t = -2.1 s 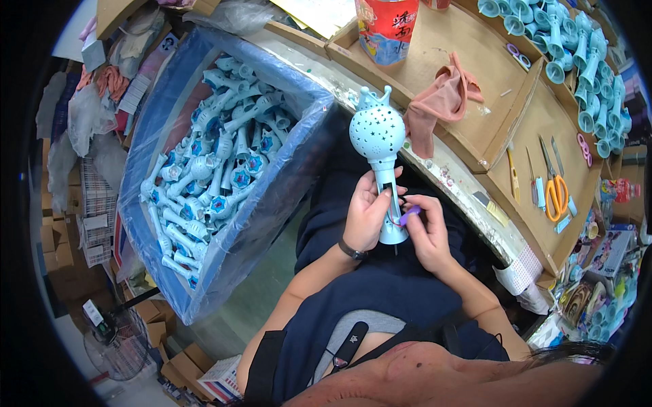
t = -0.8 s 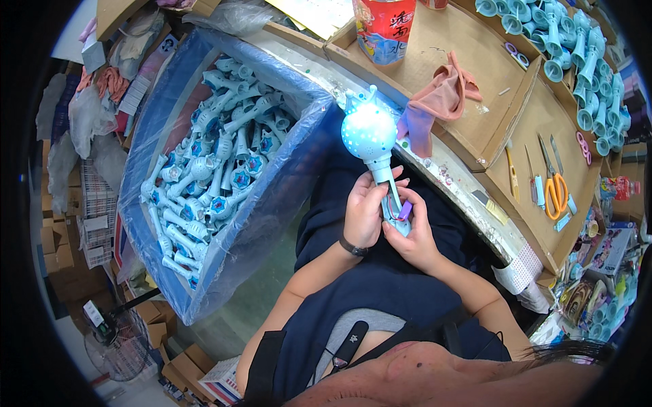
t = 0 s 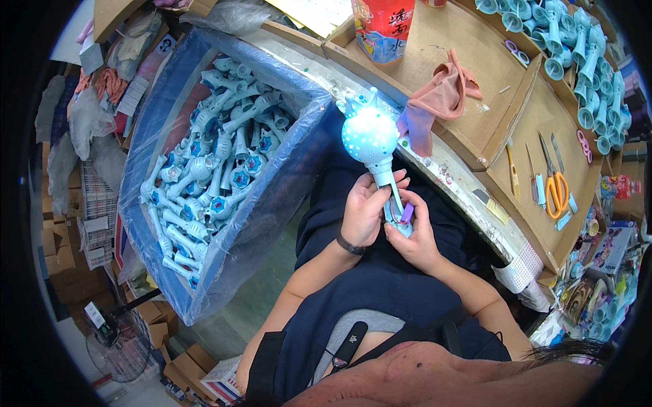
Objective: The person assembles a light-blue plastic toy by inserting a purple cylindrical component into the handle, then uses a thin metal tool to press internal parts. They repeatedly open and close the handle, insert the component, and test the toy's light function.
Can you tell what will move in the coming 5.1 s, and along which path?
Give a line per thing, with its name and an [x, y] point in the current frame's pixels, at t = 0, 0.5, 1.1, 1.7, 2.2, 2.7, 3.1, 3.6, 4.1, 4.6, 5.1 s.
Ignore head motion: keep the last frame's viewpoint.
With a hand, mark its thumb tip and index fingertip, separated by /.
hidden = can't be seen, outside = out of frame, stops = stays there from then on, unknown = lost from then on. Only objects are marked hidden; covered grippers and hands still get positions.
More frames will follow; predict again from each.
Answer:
light-blue toy wand with crown: [380, 167] [379, 167] [379, 167] [378, 171] [382, 170] [381, 171] [384, 172] [387, 176] [390, 182] [389, 191] [389, 194]
purple cylindrical battery: [407, 213] [407, 213] [405, 212] [403, 204] [404, 205] [404, 206] [418, 200] [398, 215] [393, 222] stops
left hand: [389, 185]/[391, 170] [389, 185]/[389, 171] [387, 184]/[390, 170] [385, 185]/[389, 171] [384, 196]/[389, 171] [384, 195]/[386, 171] [389, 193]/[389, 170] [391, 196]/[391, 175] [393, 200]/[396, 184] [389, 214]/[394, 195] [389, 212]/[394, 195]
right hand: [387, 228]/[400, 193] [385, 230]/[400, 192] [385, 227]/[400, 190] [392, 221]/[388, 202] [394, 221]/[389, 200] [393, 222]/[389, 203] [414, 209]/[414, 183] [401, 218]/[399, 201] [400, 217]/[397, 201] [392, 231]/[398, 214] [394, 229]/[404, 214]

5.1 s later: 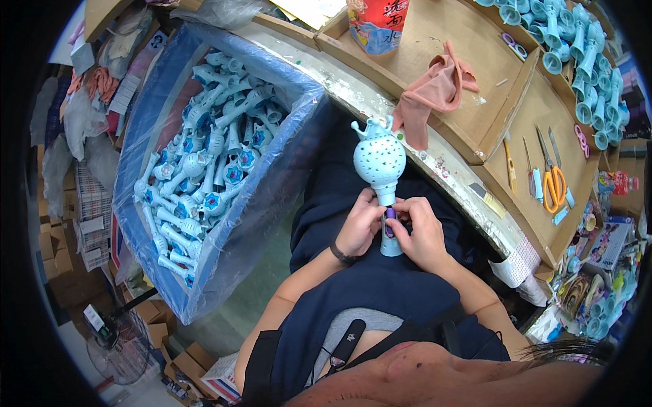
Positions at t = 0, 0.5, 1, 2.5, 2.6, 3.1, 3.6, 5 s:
light-blue toy wand with crown: [384, 188] [380, 184] [364, 182] [351, 180] [351, 180] [349, 187] [352, 174] [375, 183]
purple cylindrical battery: [390, 220] [391, 217] [389, 209] [381, 203] [381, 203] [376, 203] [378, 207] [386, 222]
light-blue battery cover: [537, 184] [537, 184] [537, 184] [537, 184] [537, 184] [537, 184] hidden [405, 215]
left hand: [385, 206]/[389, 189] [388, 205]/[391, 191] [382, 201]/[375, 175] [370, 195]/[362, 175] [370, 195]/[363, 175] [368, 197]/[355, 177] [370, 195]/[366, 169] [389, 206]/[387, 177]
right hand: [389, 224]/[399, 209] [394, 227]/[401, 213] [392, 230]/[399, 220] [393, 230]/[382, 211] [392, 230]/[381, 211] [386, 229]/[380, 209] [537, 170]/[542, 168] [389, 229]/[400, 212]

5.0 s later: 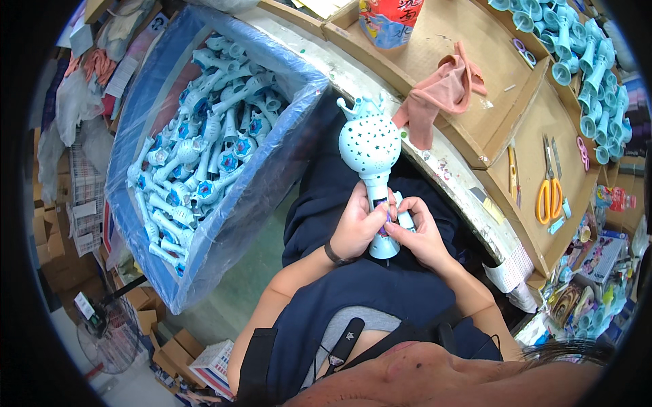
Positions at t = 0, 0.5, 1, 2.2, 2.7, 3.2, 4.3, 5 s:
light-blue toy wand with crown: [375, 180] [376, 181] [379, 185] [378, 178] [375, 186] [373, 188] [367, 181] [350, 167]
light-blue battery cover: [403, 215] [425, 204] [423, 218] [383, 216] [386, 215] [393, 215] [385, 208] [364, 200]
left hand: [388, 205]/[387, 175] [390, 203]/[390, 192] [393, 214]/[395, 195] [398, 216]/[393, 188] [398, 218]/[392, 175] [393, 221]/[394, 180] [395, 225]/[398, 180] [385, 204]/[380, 193]
right hand: [387, 228]/[399, 211] [418, 230]/[423, 190] [431, 242]/[433, 223] [394, 253]/[407, 211] [393, 234]/[386, 215] [388, 236]/[398, 213] [380, 246]/[392, 211] [412, 239]/[417, 221]

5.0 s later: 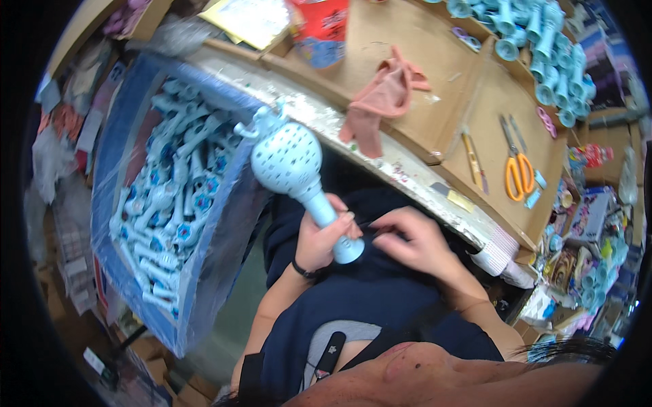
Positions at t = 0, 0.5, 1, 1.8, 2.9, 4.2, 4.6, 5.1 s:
light-blue toy wand with crown: [307, 189] [307, 181] [301, 182] [306, 186] [311, 192] [322, 191] [319, 190] [313, 188]
thin screwdriver: [480, 165] [481, 164] [415, 242] [393, 238] [391, 239] [385, 243] stops
left hand: [347, 218]/[340, 208] [336, 210]/[334, 190] [332, 211]/[326, 197] [338, 213]/[330, 198] [338, 218]/[329, 203] [326, 207]/[333, 198] [323, 207]/[331, 203] [314, 205]/[331, 196]
right hand: [382, 245]/[383, 227] [483, 178]/[487, 178] [425, 244]/[427, 234] [401, 242]/[405, 233] [400, 245]/[409, 236] [387, 240]/[392, 245] [386, 255]/[390, 246] [386, 254]/[391, 243]

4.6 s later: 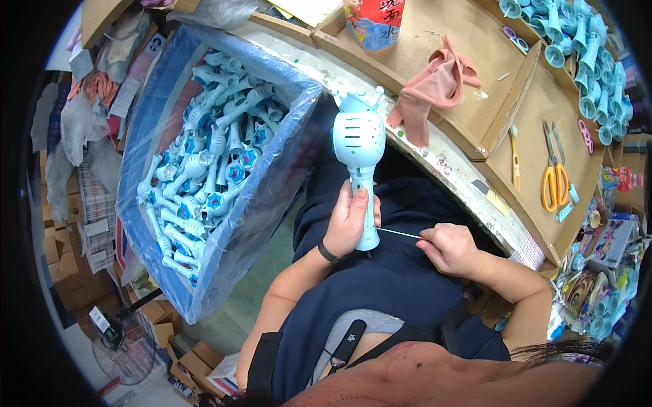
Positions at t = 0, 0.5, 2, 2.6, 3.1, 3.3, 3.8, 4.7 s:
light-blue toy wand with crown: [361, 172] [355, 170] [336, 157] [381, 152] [416, 171] [439, 165] [441, 176] [432, 165]
thin screwdriver: [420, 237] [419, 238] [425, 212] [549, 155] [521, 162] stops
left hand: [363, 189]/[371, 187] [354, 187]/[372, 180] [357, 204]/[376, 159] [346, 188]/[396, 181] [389, 239]/[423, 224] [406, 256]/[431, 232] [410, 263]/[431, 251] [383, 214]/[421, 240]
right hand: [419, 247]/[424, 239] [418, 246]/[425, 235] [391, 238]/[411, 226] [542, 167]/[547, 174] [438, 169]/[413, 156] [461, 165]/[418, 161] [429, 184]/[414, 203] [420, 188]/[403, 172]

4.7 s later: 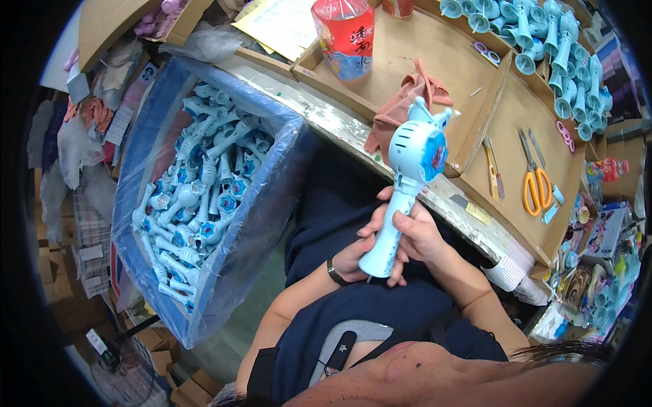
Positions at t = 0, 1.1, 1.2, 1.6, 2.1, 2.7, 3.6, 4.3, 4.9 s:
light-blue toy wand with crown: [407, 185] [402, 199] [402, 202] [392, 207] [384, 205] [323, 186] [322, 189] [327, 193] [336, 193]
thin screwdriver: [497, 171] [497, 171] [497, 171] [497, 171] [497, 171] [497, 171] [529, 168] [398, 255] [395, 245]
left hand: [365, 234]/[404, 256] [376, 226]/[387, 226] [374, 226]/[386, 226] [372, 226]/[382, 229] [373, 237]/[387, 249] [325, 211]/[348, 185] [319, 206]/[336, 197] [334, 216]/[339, 189] [325, 210]/[343, 191]
right hand: [397, 207]/[381, 194] [407, 209]/[387, 206] [407, 211]/[388, 207] [395, 218]/[380, 212] [394, 216]/[370, 206] [504, 180]/[512, 187] [519, 185]/[519, 183] [400, 258]/[399, 270] [394, 248]/[394, 238]

